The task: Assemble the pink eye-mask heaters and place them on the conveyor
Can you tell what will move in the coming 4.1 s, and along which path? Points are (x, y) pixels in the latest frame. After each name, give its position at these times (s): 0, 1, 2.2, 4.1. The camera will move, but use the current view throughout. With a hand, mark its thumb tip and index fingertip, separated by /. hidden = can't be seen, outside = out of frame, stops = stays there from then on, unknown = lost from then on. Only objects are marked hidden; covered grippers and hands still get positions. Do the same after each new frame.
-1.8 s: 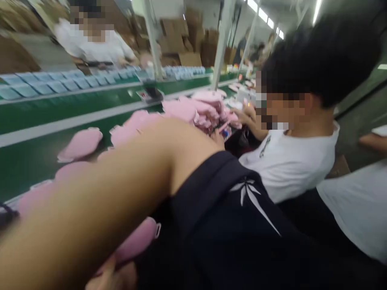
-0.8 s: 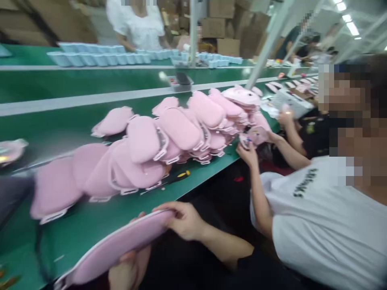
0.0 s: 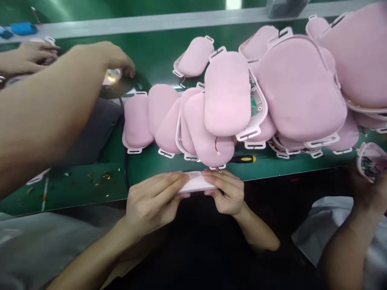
pink eye-mask heater: (195, 182) (188, 184) (196, 185) (174, 186)
left hand: (183, 186)/(188, 180) (196, 193)/(200, 186) (183, 202)/(183, 190) (193, 194)/(191, 189)
right hand: (205, 190)/(202, 178) (202, 198)/(202, 184) (208, 203)/(204, 191) (200, 192)/(197, 189)

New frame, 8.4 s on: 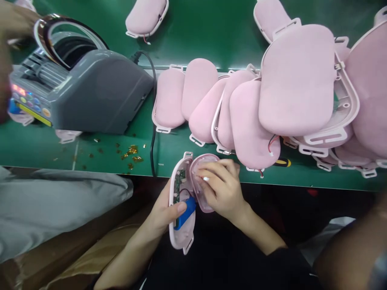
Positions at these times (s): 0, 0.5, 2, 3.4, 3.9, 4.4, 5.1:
pink eye-mask heater: (190, 197) (189, 192) (190, 189) (173, 186) (175, 187) (178, 188) (185, 185)
left hand: (186, 201)/(192, 165) (185, 198)/(187, 166) (191, 192)/(189, 155) unknown
right hand: (198, 176)/(193, 175) (192, 176)/(187, 173) (197, 173)/(193, 163) (177, 175)/(172, 176) (179, 171)/(177, 175) (183, 171)/(182, 179) (209, 182)/(214, 162)

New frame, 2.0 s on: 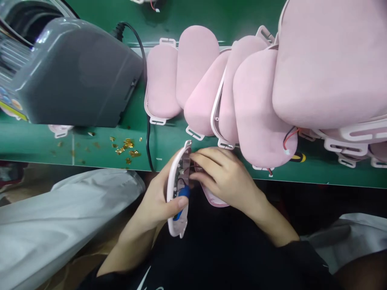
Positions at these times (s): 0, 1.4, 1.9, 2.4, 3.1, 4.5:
pink eye-mask heater: (187, 189) (168, 187) (171, 187) (175, 188) (183, 184) (193, 198)
right hand: (196, 171)/(191, 160) (172, 174)/(167, 174) (174, 169)/(174, 173) (180, 168)/(181, 177) (210, 179)/(216, 158) (207, 186)/(195, 176)

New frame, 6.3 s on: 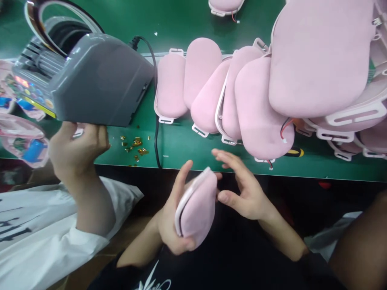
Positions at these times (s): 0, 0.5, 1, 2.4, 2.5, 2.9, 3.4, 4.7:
pink eye-mask heater: (197, 208) (196, 204) (195, 187) (220, 174) (218, 171) (221, 170) (224, 179) (211, 176)
right hand: (218, 201)/(209, 165) (213, 219)/(197, 202) (235, 188)/(228, 171) (233, 182)/(234, 172) (232, 182)/(236, 169) (233, 182)/(235, 175) (221, 199)/(218, 188) (230, 188)/(225, 178)

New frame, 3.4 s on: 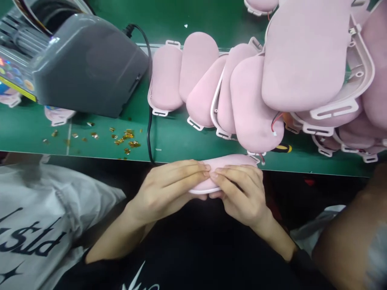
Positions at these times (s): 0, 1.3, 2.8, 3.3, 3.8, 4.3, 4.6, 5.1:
pink eye-mask heater: (218, 174) (205, 172) outside outside outside outside outside hidden
pink eye-mask heater: (260, 6) (260, 6) (260, 6) outside (191, 173) (192, 187) stops
left hand: (202, 185)/(208, 179) (208, 180)/(208, 159) unknown
right hand: (215, 189)/(212, 179) (223, 181)/(219, 171) outside unknown

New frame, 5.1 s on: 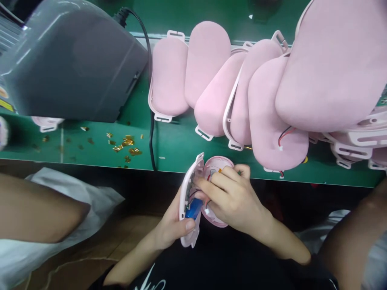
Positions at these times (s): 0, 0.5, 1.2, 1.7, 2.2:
left hand: (191, 222)/(203, 180) (199, 227)/(205, 175) (201, 223)/(204, 174) (210, 227)/(203, 171) (211, 223)/(207, 173)
right hand: (202, 187)/(196, 183) (208, 190)/(202, 184) (207, 188)/(211, 192) (213, 189)/(211, 194) (209, 178)/(209, 185)

